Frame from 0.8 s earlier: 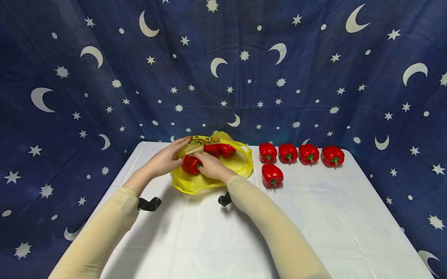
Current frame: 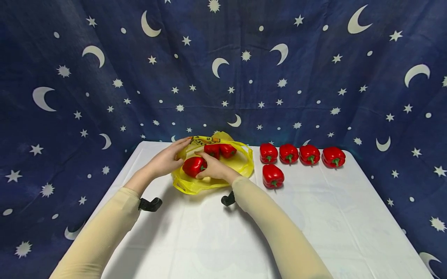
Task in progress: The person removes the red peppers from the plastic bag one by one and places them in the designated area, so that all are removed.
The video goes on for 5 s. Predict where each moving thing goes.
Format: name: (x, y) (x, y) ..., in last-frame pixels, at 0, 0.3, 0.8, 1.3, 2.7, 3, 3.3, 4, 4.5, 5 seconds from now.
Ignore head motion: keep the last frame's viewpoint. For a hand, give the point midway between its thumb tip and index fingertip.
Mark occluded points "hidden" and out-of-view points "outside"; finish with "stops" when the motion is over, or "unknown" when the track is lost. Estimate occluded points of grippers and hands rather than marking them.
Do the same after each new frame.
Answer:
red bell pepper: (195, 166) (195, 166) (195, 166) (196, 165) (254, 149) (276, 151) (293, 156) (301, 167) (300, 173) (300, 174)
right hand: (196, 165) (195, 165) (196, 165) (197, 165) (259, 150) (281, 152) (297, 156) (306, 169) (304, 173) (303, 174)

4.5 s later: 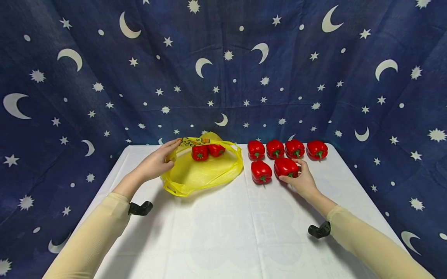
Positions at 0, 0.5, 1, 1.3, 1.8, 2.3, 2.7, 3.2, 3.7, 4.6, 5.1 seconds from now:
right hand: (290, 167) (290, 168) (290, 168) (289, 168) (292, 168) (294, 154) (263, 154) (226, 161) (210, 157) (201, 151) (199, 151)

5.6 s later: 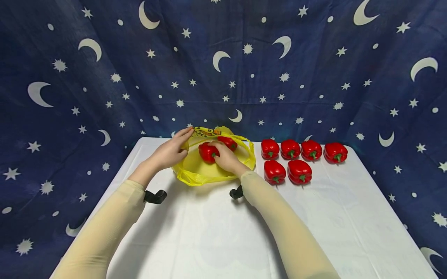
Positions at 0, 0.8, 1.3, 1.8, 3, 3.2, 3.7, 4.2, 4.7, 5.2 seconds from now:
red bell pepper: (208, 152) (210, 163) (209, 162) (209, 163) (225, 161) (238, 159) (279, 151) (319, 154) (325, 165) (325, 170)
right hand: (213, 151) (217, 160) (213, 161) (212, 162) (230, 160) (243, 157) (288, 149) (327, 154) (333, 165) (331, 169)

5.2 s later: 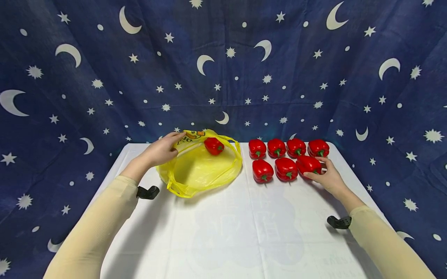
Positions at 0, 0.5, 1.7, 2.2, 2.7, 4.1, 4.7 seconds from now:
red bell pepper: (214, 146) (214, 146) (214, 146) (212, 145) (209, 145) (204, 162) (204, 161)
right hand: (314, 165) (319, 162) (213, 155) (216, 147) (211, 145) (206, 162) (206, 162)

